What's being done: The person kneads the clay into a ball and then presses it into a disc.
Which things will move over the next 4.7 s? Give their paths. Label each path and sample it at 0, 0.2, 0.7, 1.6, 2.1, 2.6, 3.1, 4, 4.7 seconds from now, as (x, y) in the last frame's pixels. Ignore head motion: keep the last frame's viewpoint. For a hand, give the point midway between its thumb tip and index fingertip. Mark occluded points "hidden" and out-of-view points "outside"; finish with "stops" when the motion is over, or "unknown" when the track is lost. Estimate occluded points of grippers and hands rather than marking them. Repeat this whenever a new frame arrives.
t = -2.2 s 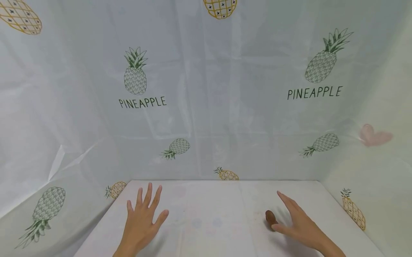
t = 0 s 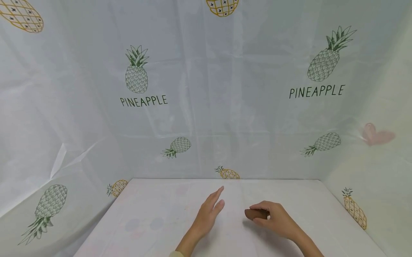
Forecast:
brown lump of clay: (256, 214) (253, 211) (247, 205) (229, 202) (225, 203) (225, 201) (228, 208) (232, 212) (232, 214)
left hand: (224, 195) (221, 190) (213, 181) (211, 174) (210, 174) (206, 174) (213, 176) (217, 182) (218, 184)
right hand: (254, 218) (250, 214) (243, 209) (226, 205) (221, 207) (219, 200) (231, 187) (249, 175) (246, 179)

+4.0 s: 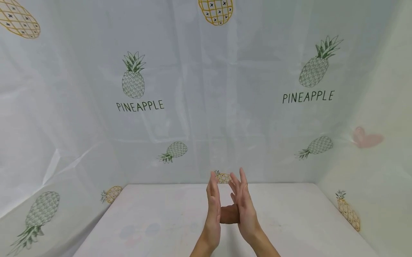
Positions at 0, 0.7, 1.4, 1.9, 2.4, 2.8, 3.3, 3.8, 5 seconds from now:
brown lump of clay: (229, 214) (230, 216) (230, 214) (211, 217) (225, 213) (245, 215) (225, 213) (223, 213) (227, 214)
left hand: (213, 185) (215, 187) (214, 190) (193, 179) (208, 184) (234, 199) (208, 185) (208, 184) (213, 187)
right hand: (245, 178) (243, 181) (244, 177) (226, 188) (244, 183) (254, 174) (237, 182) stops

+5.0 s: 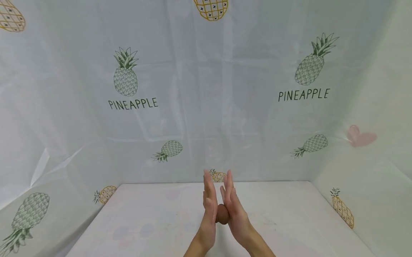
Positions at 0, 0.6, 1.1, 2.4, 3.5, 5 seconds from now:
brown lump of clay: (222, 214) (217, 216) (232, 215) (224, 218) (218, 220) (233, 218)
left hand: (207, 187) (203, 185) (219, 189) (209, 186) (202, 184) (221, 191)
right hand: (233, 181) (231, 185) (248, 175) (243, 178) (227, 184) (249, 175)

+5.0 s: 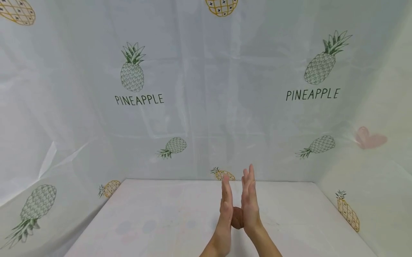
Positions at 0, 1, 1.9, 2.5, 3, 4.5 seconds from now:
brown lump of clay: (238, 218) (220, 218) (235, 215) (219, 216) (236, 216) (224, 216)
left hand: (226, 190) (207, 182) (222, 188) (205, 181) (225, 189) (213, 185)
right hand: (254, 174) (238, 182) (253, 175) (237, 182) (259, 174) (243, 180)

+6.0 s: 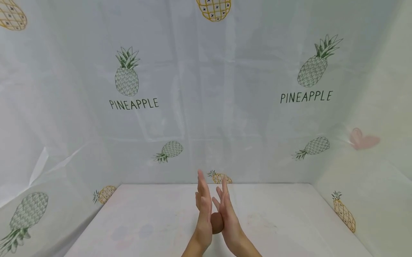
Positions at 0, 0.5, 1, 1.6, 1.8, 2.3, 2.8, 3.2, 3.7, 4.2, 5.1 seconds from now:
brown lump of clay: (217, 223) (212, 222) (225, 220) (232, 218) (227, 219) (217, 221) (228, 222) (240, 223) (227, 222) (210, 223) (237, 224)
left hand: (202, 185) (197, 184) (212, 189) (214, 189) (210, 189) (200, 184) (218, 192) (231, 198) (217, 193) (195, 183) (224, 195)
right hand: (227, 187) (229, 188) (246, 181) (250, 177) (241, 181) (232, 186) (249, 179) (265, 173) (241, 180) (226, 186) (258, 174)

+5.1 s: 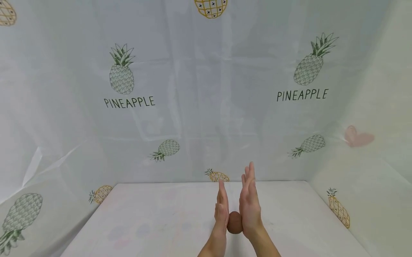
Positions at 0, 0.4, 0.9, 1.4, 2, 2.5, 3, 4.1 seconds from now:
brown lump of clay: (234, 223) (234, 221) (219, 223) (208, 224) (225, 224) (230, 221) (213, 222) (226, 220)
left hand: (221, 194) (220, 193) (206, 187) (187, 181) (211, 189) (216, 192) (196, 185) (214, 189)
right hand: (255, 172) (249, 174) (228, 182) (218, 188) (237, 180) (244, 175) (224, 185) (245, 178)

